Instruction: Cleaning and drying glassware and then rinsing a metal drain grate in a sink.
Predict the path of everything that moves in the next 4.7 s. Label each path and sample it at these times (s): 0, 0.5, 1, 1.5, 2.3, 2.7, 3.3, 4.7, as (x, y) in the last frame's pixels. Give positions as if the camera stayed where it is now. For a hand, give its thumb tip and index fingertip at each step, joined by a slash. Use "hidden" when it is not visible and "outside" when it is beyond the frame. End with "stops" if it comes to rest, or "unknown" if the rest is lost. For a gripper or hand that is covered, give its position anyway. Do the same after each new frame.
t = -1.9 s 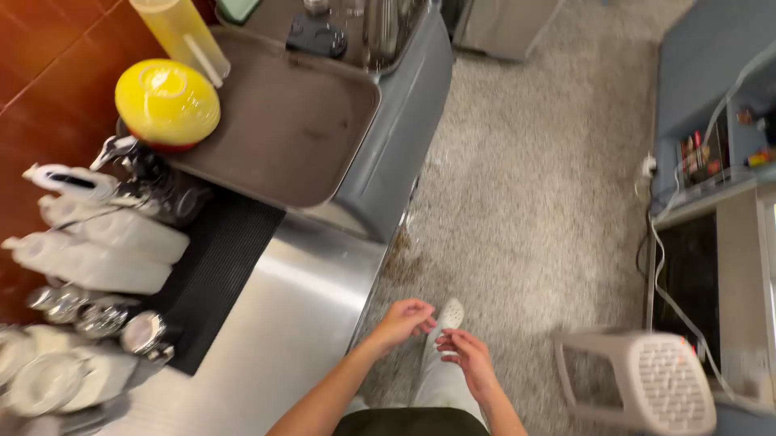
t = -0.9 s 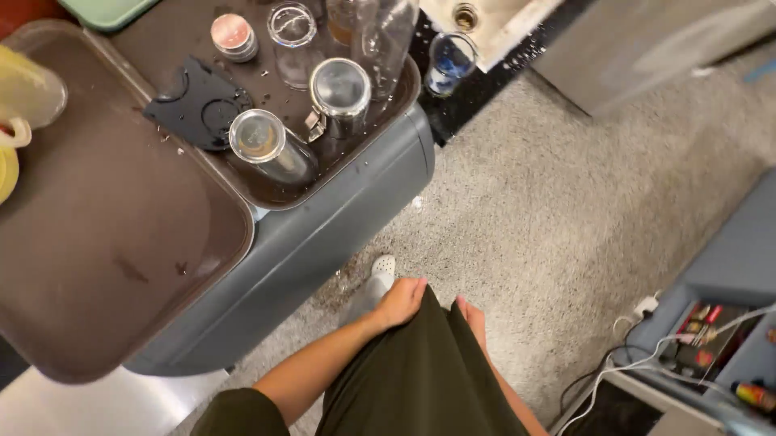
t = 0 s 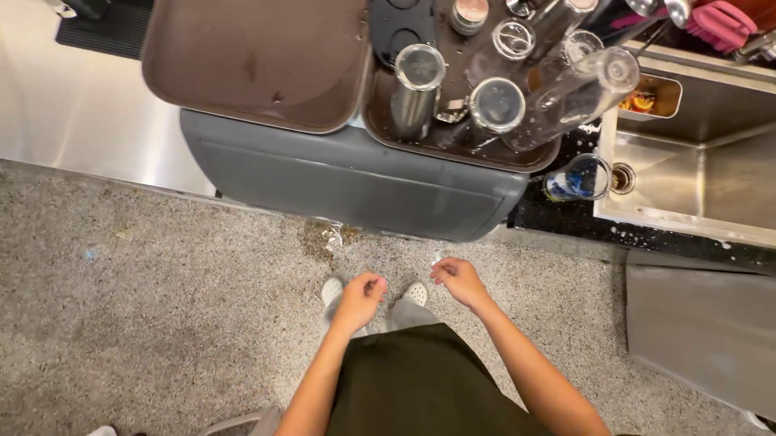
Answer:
left hand: (383, 282)/(383, 284) (313, 258)/(317, 259) (225, 260)/(233, 260) outside outside unknown
right hand: (436, 272)/(433, 272) (368, 250)/(365, 249) (234, 252)/(237, 257) outside outside unknown

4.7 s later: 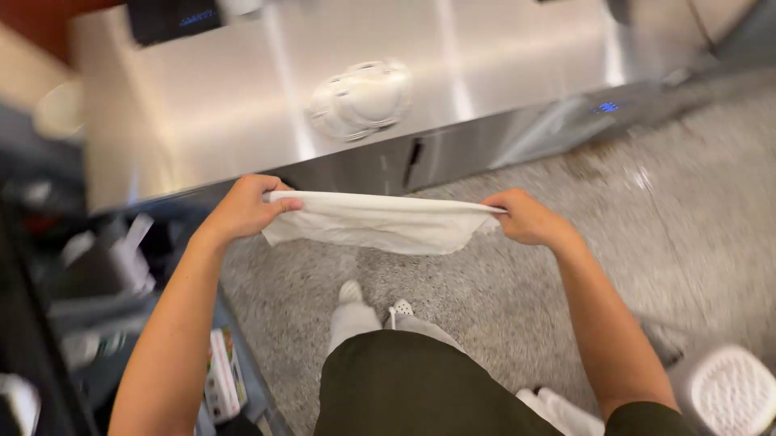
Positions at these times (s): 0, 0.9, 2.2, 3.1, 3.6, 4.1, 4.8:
white cloth: (382, 222) (683, 132) outside outside outside outside outside
left hand: (298, 207)/(291, 201) outside outside outside outside outside outside
right hand: (497, 216)/(478, 211) (674, 213)/(671, 214) outside outside outside outside outside

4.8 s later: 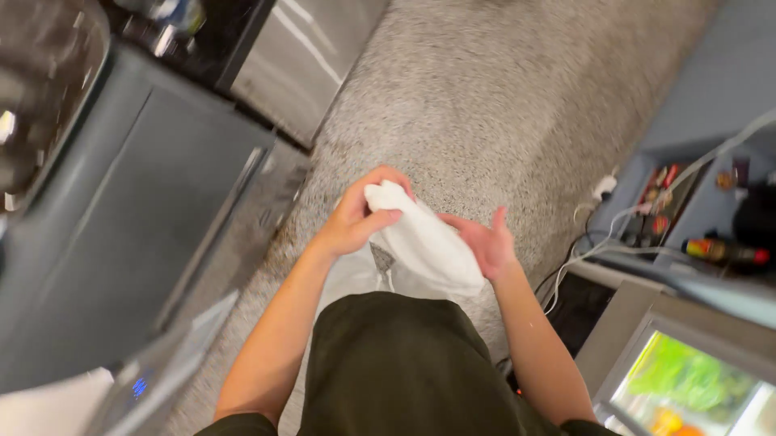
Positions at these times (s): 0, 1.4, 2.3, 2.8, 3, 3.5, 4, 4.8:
white cloth: (424, 240) (56, 333) outside outside outside outside outside outside
left hand: (395, 212)/(401, 192) outside/(41, 304) outside outside outside outside outside outside
right hand: (512, 200)/(435, 214) (25, 266)/(18, 257) outside outside outside outside outside outside

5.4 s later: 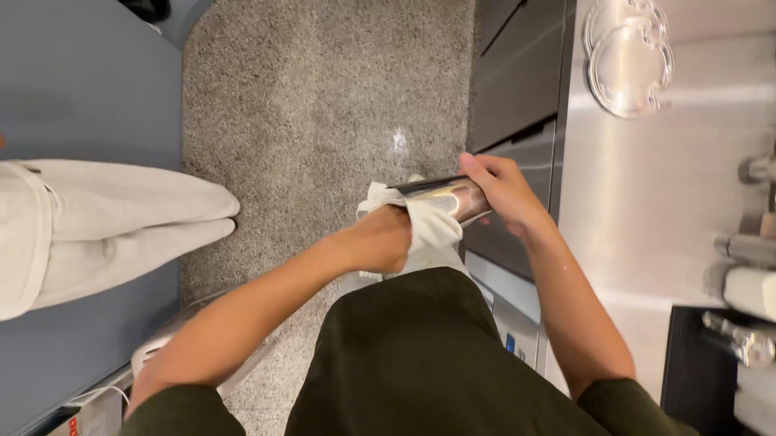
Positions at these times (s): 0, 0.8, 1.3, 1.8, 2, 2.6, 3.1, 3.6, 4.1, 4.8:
white cloth: (424, 224) outside outside outside outside outside outside outside outside outside
steel cocktail shaker tin: (449, 201) (477, 30) outside outside outside outside outside outside outside outside
left hand: (399, 249)/(408, 240) (390, 17)/(391, 16) outside outside outside outside outside outside outside outside
right hand: (465, 161)/(461, 183) outside/(481, 17) outside outside outside outside outside outside outside outside

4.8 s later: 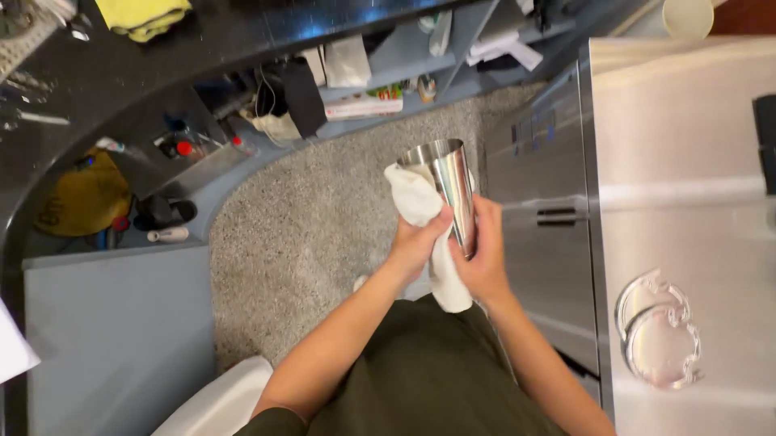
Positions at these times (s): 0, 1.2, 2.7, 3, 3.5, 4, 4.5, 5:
white cloth: (424, 218) (609, 140) outside outside outside outside outside outside
steel cocktail shaker tin: (446, 194) (568, 198) outside outside outside outside stops
left hand: (446, 212)/(441, 195) (573, 150)/(593, 181) outside outside outside outside outside outside
right hand: (448, 234)/(469, 196) (604, 238)/(563, 178) outside outside outside outside outside outside

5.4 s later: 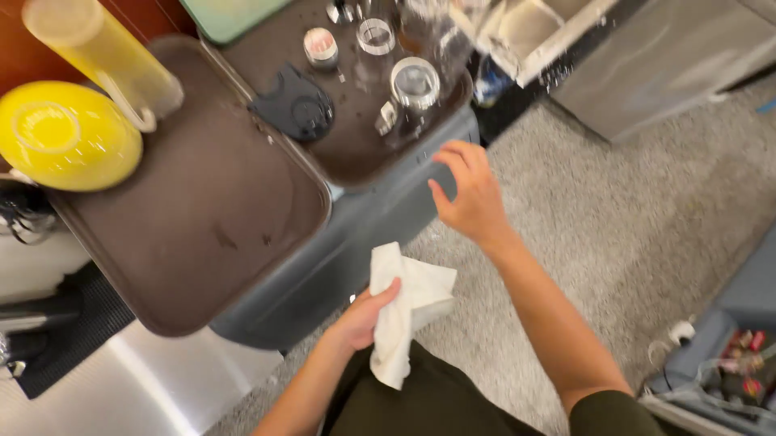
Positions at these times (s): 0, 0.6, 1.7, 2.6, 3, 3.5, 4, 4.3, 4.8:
white cloth: (400, 305) (365, 223) (362, 416) (387, 374) (331, 374) (305, 356) (322, 343) (325, 365) (269, 384)
steel measuring pitcher with handle: (412, 97) (412, 89) (371, 378) (392, 334) (371, 285) (308, 323) (343, 299) (317, 304) (332, 281)
left hand: (394, 284)/(407, 283) (315, 249)/(337, 205) (403, 417)/(361, 382) (418, 381)/(418, 375) (380, 372)/(368, 355) (346, 317)/(319, 316) (346, 319)/(328, 310) (288, 381)/(286, 321) (222, 409)/(233, 367)
right hand: (433, 182)/(438, 161) (400, 119)/(387, 89) (378, 388)/(344, 359) (352, 322)/(353, 339) (334, 282)/(343, 297) (350, 312)/(341, 293) (351, 240)/(339, 260) (333, 250)/(307, 265) (324, 286)/(300, 308)

